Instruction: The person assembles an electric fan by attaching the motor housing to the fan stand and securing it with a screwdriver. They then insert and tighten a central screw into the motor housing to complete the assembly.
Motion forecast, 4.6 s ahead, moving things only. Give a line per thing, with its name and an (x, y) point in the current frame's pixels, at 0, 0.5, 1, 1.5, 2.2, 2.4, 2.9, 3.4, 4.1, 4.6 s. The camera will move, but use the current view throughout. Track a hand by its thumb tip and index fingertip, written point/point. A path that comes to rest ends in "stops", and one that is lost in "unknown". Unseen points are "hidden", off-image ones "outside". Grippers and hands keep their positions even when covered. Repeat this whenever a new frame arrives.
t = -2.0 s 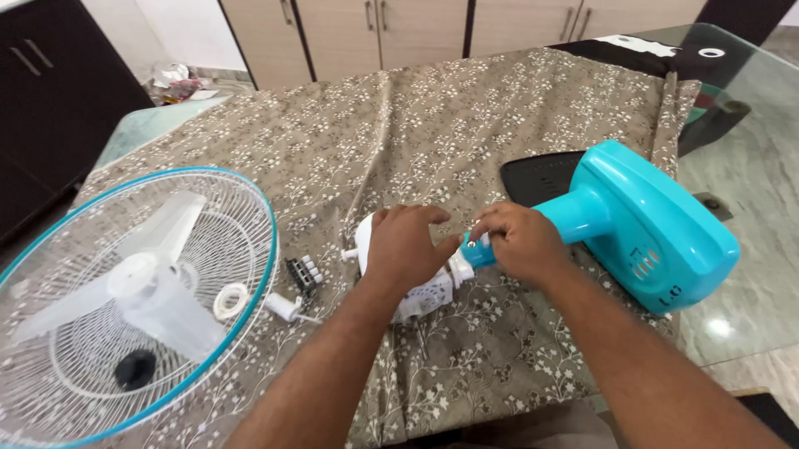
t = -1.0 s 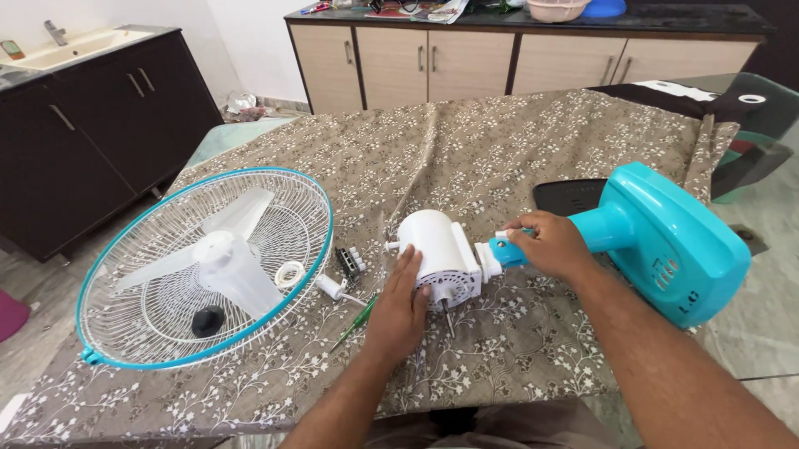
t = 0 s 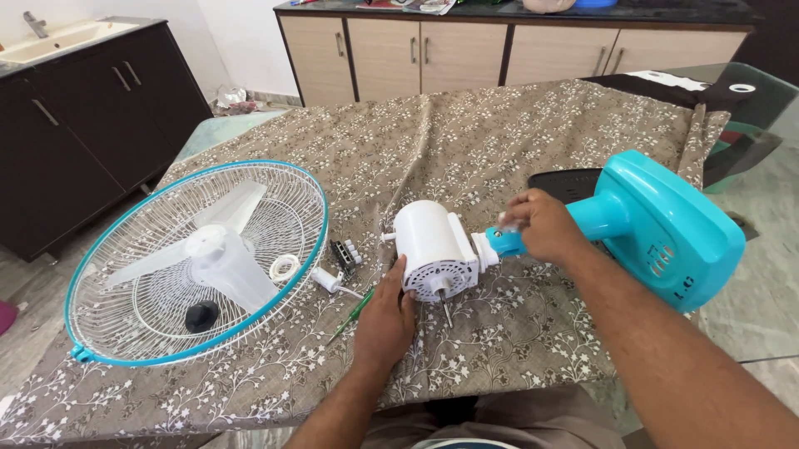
right hand: (518, 227)/(498, 218) (501, 226)/(505, 221) (502, 223)/(508, 224) (523, 226)/(503, 231) (526, 228)/(504, 232) (532, 215)/(517, 205) (504, 233)/(497, 229) (530, 241)/(519, 247) (529, 229)/(517, 234) (500, 230)/(493, 221)

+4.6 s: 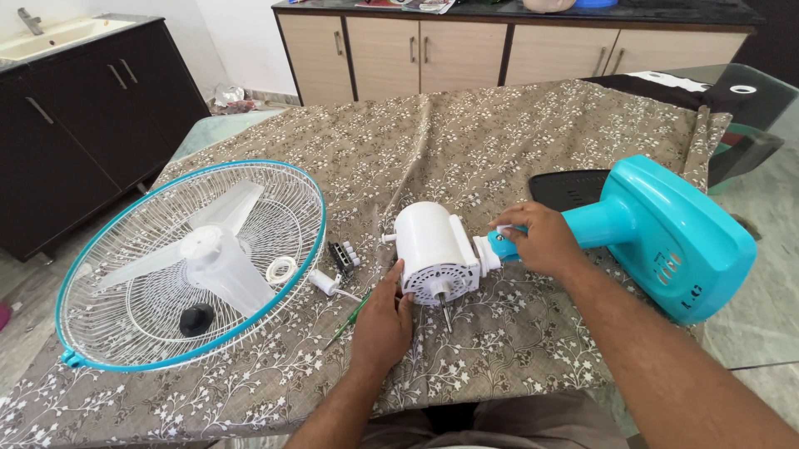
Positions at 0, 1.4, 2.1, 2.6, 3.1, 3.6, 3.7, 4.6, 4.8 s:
right hand: (501, 232)/(493, 224) (507, 234)/(499, 226) (504, 225)/(506, 220) (508, 223)/(516, 228) (518, 221)/(505, 231) (508, 227)/(511, 235) stops

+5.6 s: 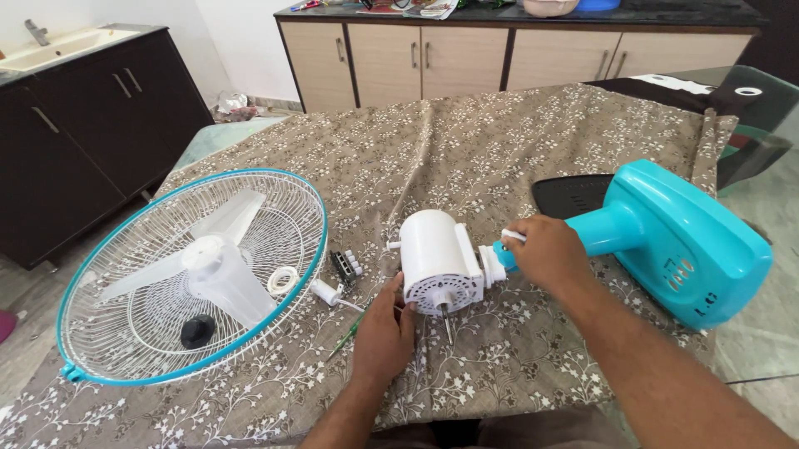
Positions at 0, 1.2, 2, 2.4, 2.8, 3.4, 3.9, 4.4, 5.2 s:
right hand: (500, 239)/(508, 229) (539, 237)/(525, 230) (524, 251)/(507, 241) (504, 255)/(531, 259) (528, 243)/(517, 228) (506, 262)/(519, 254) (525, 264)/(511, 236) (509, 263)/(511, 236) (524, 234)/(501, 221)

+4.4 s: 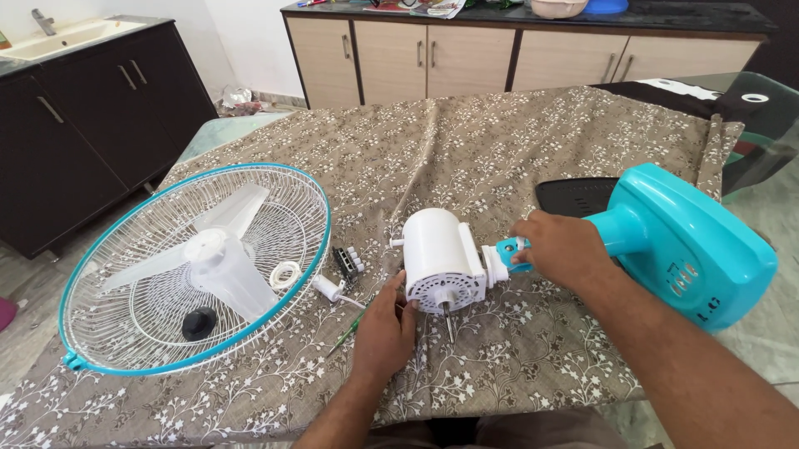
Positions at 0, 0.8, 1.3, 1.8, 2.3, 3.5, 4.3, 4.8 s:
right hand: (513, 263)/(515, 236) (528, 234)/(505, 221) (506, 240)/(504, 224) (511, 250)/(513, 241) (529, 229)/(519, 216) (509, 243)/(520, 231) (514, 225)/(523, 221) (511, 244)/(513, 238)

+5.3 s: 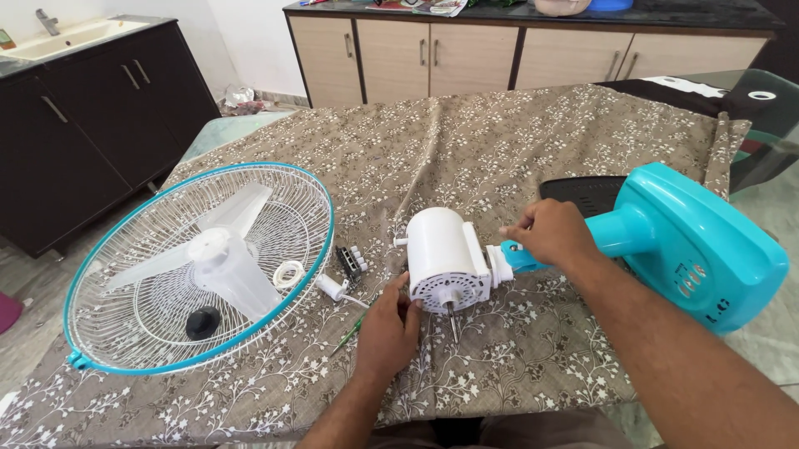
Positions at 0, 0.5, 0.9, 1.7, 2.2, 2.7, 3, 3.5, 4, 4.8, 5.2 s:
right hand: (505, 235)/(524, 235) (515, 238)/(532, 235) (521, 215)/(544, 235) (506, 223)/(527, 241) (517, 243)/(520, 236) (507, 232)/(547, 246) (523, 219)/(544, 235) (514, 239)/(515, 226) (513, 238)/(520, 231) (522, 245)/(516, 235) (515, 234)/(535, 251)

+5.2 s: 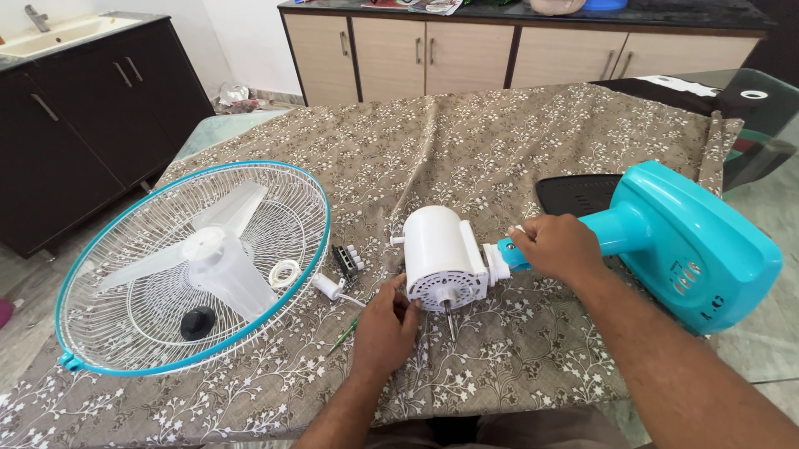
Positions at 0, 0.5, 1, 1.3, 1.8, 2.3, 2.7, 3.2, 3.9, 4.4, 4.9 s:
white plastic wing screw knob: (516, 231) (521, 239) (512, 238) (512, 240) (521, 237) (514, 231) (512, 235) (517, 235) (520, 235) (526, 228) (540, 231)
turquoise fan stand with white motor housing: (608, 231) (609, 228) (605, 230) (605, 230) (605, 227) (604, 228) (601, 228) (603, 227) (609, 224) (611, 207) (626, 209)
left hand: (417, 304)/(405, 277) (421, 301)/(407, 303) (418, 298)/(406, 305) (417, 298)/(405, 304) (418, 298)/(406, 301) (418, 298)/(406, 302) (418, 298)/(406, 304) (419, 299)/(407, 304) (420, 303)/(407, 303) (412, 307)/(396, 305) (410, 328)/(394, 326)
right hand: (512, 233)/(532, 249) (523, 280)/(507, 228) (515, 272)/(525, 248) (516, 274)/(509, 238) (521, 274)/(523, 221) (516, 273)/(514, 233) (515, 270)/(520, 241) (517, 273)/(536, 248) (510, 248)/(521, 229) (521, 233)/(528, 224) (518, 245)/(566, 265)

